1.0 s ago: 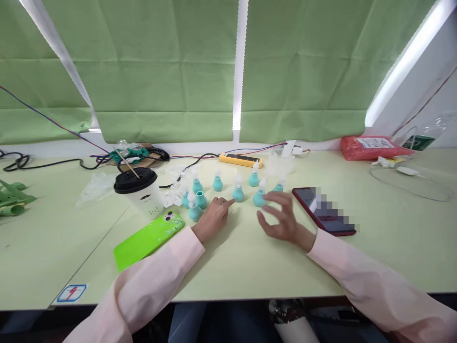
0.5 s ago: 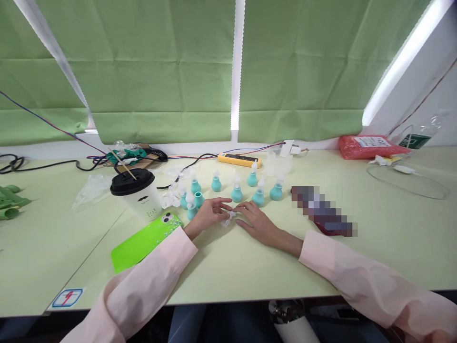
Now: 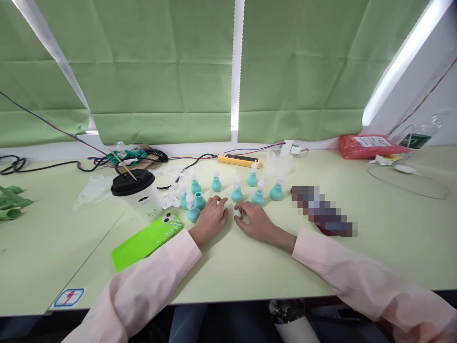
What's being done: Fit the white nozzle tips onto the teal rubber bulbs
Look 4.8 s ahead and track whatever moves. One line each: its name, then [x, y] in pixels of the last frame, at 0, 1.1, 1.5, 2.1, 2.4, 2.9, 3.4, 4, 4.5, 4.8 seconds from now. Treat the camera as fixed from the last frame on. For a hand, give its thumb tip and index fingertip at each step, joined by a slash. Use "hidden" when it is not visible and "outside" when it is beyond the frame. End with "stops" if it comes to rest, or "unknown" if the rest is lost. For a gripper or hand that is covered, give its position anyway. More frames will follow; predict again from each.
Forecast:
left hand: [225, 210]/[229, 199] [220, 214]/[231, 209] [224, 214]/[229, 212] [232, 210]/[234, 209] [233, 211]/[234, 208] [234, 214]/[234, 209] [232, 212]/[234, 207] [232, 211]/[234, 209] [235, 211]/[242, 212] [229, 206]/[233, 215]
right hand: [237, 216]/[235, 212] [231, 225]/[227, 220] [236, 221]/[231, 212] [241, 211]/[237, 209] [241, 214]/[239, 204] [241, 216]/[240, 204] [241, 216]/[241, 204] [240, 216]/[240, 206] [243, 209]/[239, 203] [244, 209]/[240, 201]

